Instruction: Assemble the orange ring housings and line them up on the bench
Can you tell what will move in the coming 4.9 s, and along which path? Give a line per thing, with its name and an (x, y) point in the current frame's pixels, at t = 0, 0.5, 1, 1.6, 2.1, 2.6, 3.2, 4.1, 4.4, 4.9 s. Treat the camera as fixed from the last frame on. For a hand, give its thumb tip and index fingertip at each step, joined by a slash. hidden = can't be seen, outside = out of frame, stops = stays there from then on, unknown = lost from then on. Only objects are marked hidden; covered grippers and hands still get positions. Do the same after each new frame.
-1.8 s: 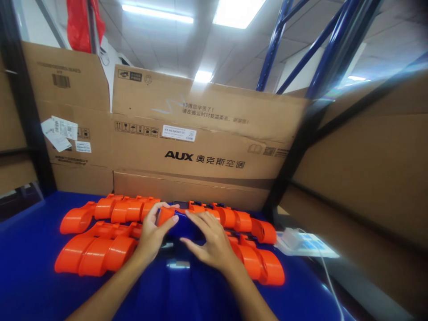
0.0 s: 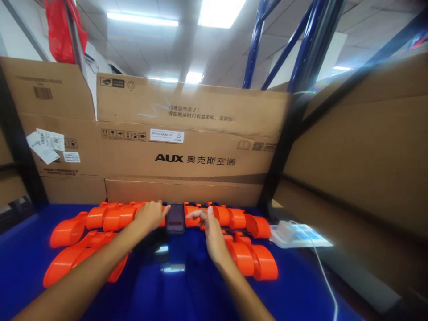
orange ring housing: (140, 210) (144, 217) (170, 222) (175, 235) (156, 233) (162, 239) (166, 245) (170, 251) (155, 234) (150, 232)
small metal blade: hidden hidden hidden (172, 269) (166, 269) (183, 215) (190, 205) (176, 210) (162, 198) (158, 197)
left hand: (167, 204)/(161, 206) (143, 223)/(155, 203) (168, 240)/(183, 211) (180, 215)/(181, 205) (159, 209)/(159, 202) (165, 213)/(164, 204) (169, 216)/(169, 204) (174, 219)/(175, 209) (159, 206)/(162, 203) (155, 204)/(157, 205)
right hand: (211, 208)/(187, 217) (209, 208)/(188, 216) (194, 210)/(191, 201) (192, 209)/(193, 201) (173, 264)/(170, 262) (187, 216)/(189, 217) (198, 208)/(200, 203) (188, 221)/(183, 209) (183, 223)/(178, 220) (171, 263)/(166, 252)

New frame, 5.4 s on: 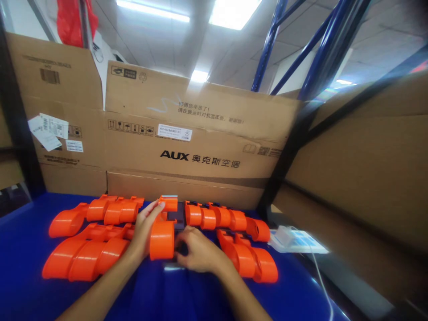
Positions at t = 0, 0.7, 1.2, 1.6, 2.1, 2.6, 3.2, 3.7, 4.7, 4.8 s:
orange ring housing: (163, 234) (179, 249) (170, 244) (172, 246) (174, 252) (176, 253) (172, 260) (173, 266) (173, 269) (174, 271)
small metal blade: (169, 197) (183, 206) hidden hidden hidden hidden hidden hidden hidden hidden
black plastic clip: (182, 249) (184, 211) (177, 206) (177, 208) (177, 210) (178, 210) (182, 214) hidden hidden hidden
blue plastic cover: hidden hidden hidden hidden (195, 218) (193, 220) (190, 222) (183, 224) (182, 225) (186, 228)
left hand: (165, 203)/(164, 200) (180, 218)/(178, 207) (175, 215)/(175, 210) (177, 218)/(176, 213) (179, 217)/(178, 212) (180, 218)/(179, 213) (183, 222)/(179, 208) (187, 224)/(188, 216) (183, 225)/(187, 219) (185, 229)/(187, 218)
right hand: (178, 253)/(175, 247) (193, 216)/(189, 208) (192, 235)/(190, 234) (194, 239)/(192, 239) (193, 217)/(195, 215) (190, 221)/(192, 226) (199, 212)/(194, 207) (187, 219)/(188, 214) (208, 230)/(205, 230) (206, 225)/(204, 225)

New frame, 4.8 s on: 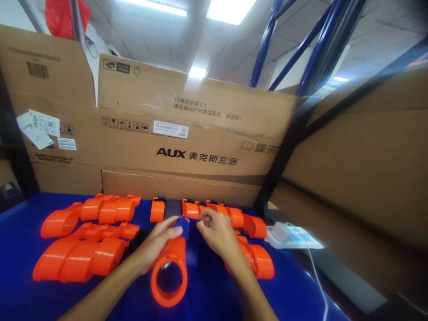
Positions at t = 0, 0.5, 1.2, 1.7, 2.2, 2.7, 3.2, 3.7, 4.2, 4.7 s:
orange ring housing: (170, 270) (166, 257) (183, 241) (179, 237) (160, 218) (161, 216) (181, 217) (141, 196) (144, 209) (141, 211)
blue plastic cover: (182, 226) (168, 212) (174, 213) (182, 217) (180, 222) (182, 223) (195, 196) (152, 183) hidden hidden
left hand: (181, 228)/(183, 216) (168, 213)/(177, 206) (171, 215)/(170, 205) (168, 217)/(168, 199) (172, 215)/(169, 206) (171, 219)/(168, 201) (181, 225)/(178, 203) (143, 192)/(136, 186) (154, 199)/(146, 196) (126, 214)/(136, 199)
right hand: (202, 223)/(200, 223) (188, 214)/(184, 208) (186, 217)/(183, 206) (183, 226)/(182, 208) (178, 238)/(181, 207) (180, 233)/(186, 205) unknown

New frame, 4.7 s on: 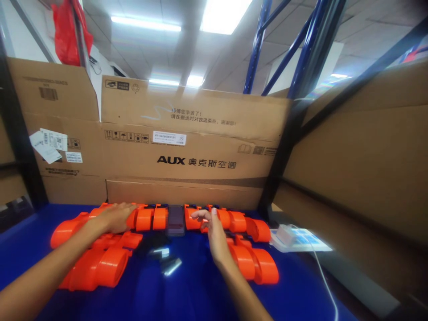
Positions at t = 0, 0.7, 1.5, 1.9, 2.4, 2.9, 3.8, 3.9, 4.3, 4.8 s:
orange ring housing: (128, 218) (176, 241) (165, 242) (164, 243) (163, 243) (164, 243) (167, 253) stops
small metal blade: hidden (173, 268) (173, 268) (173, 268) (180, 257) (184, 241) (193, 212) (193, 213) (195, 210) (191, 214)
left hand: (130, 221)/(140, 206) (171, 258)/(194, 226) (167, 214)/(168, 217) (165, 216)/(165, 218) (166, 216)/(166, 219) (166, 216)/(165, 217) (169, 219)/(169, 227) (169, 219)/(170, 228) (171, 219)/(172, 228) (169, 218)/(172, 231)
right hand: (214, 209)/(193, 217) (194, 212)/(190, 207) (186, 252)/(183, 250) (186, 257)/(182, 257) (187, 256)/(184, 257) (188, 252)/(181, 246) (197, 214)/(201, 210) (197, 214)/(201, 210) (199, 212)/(203, 209) (197, 216)/(196, 214)

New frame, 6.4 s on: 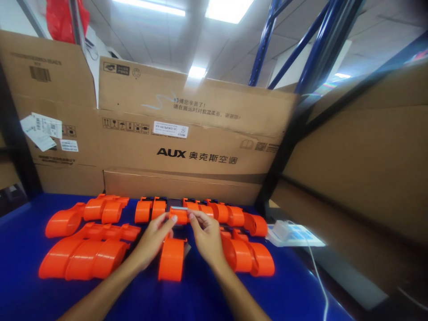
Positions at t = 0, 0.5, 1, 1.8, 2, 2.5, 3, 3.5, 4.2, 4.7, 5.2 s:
orange ring housing: (173, 251) (150, 223) (157, 230) (175, 253) (174, 254) (167, 248) (167, 248) (168, 254) stops
small metal blade: (179, 209) (150, 188) (158, 191) (177, 208) hidden hidden hidden hidden hidden hidden hidden
black plastic clip: hidden (162, 246) (184, 235) (181, 212) (179, 212) (174, 206) (175, 206) (171, 210) stops
blue plastic cover: hidden hidden hidden hidden hidden hidden hidden hidden (191, 227) (187, 213) (189, 216)
left hand: (176, 217)/(175, 223) (145, 194)/(152, 204) (155, 199)/(157, 204) (179, 220)/(179, 212) (179, 220)/(179, 216) (171, 216)/(170, 217) (173, 216)/(170, 216) (175, 218)/(172, 214) stops
right hand: (190, 213)/(186, 208) (171, 244)/(167, 238) (181, 238)/(178, 231) (189, 216)/(185, 207) (187, 217)/(185, 206) (203, 239)/(203, 235) (195, 243)/(192, 239) (194, 240)/(189, 241) (187, 226)/(181, 225) (186, 218)/(184, 226) (187, 218)/(184, 207)

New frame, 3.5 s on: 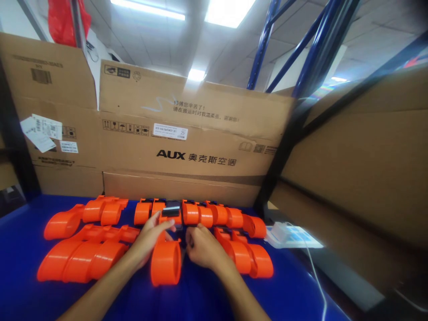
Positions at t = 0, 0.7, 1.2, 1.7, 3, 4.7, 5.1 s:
orange ring housing: (167, 255) (166, 255) (168, 255) (168, 253) (164, 272) (168, 254) (174, 272)
blue plastic cover: hidden (190, 228) (186, 214) (188, 217) (183, 225) (164, 210) (178, 226)
left hand: (174, 219)/(171, 215) (174, 219)/(171, 214) (174, 217)/(173, 214) (173, 217)/(172, 214) (180, 228)/(182, 214) (163, 209)/(173, 209) (177, 224)/(181, 217)
right hand: (193, 241)/(188, 242) (186, 227)/(180, 227) (185, 219)/(183, 227) (186, 220)/(183, 208) (189, 218)/(185, 209) (184, 249)/(189, 254) (194, 220)/(197, 229)

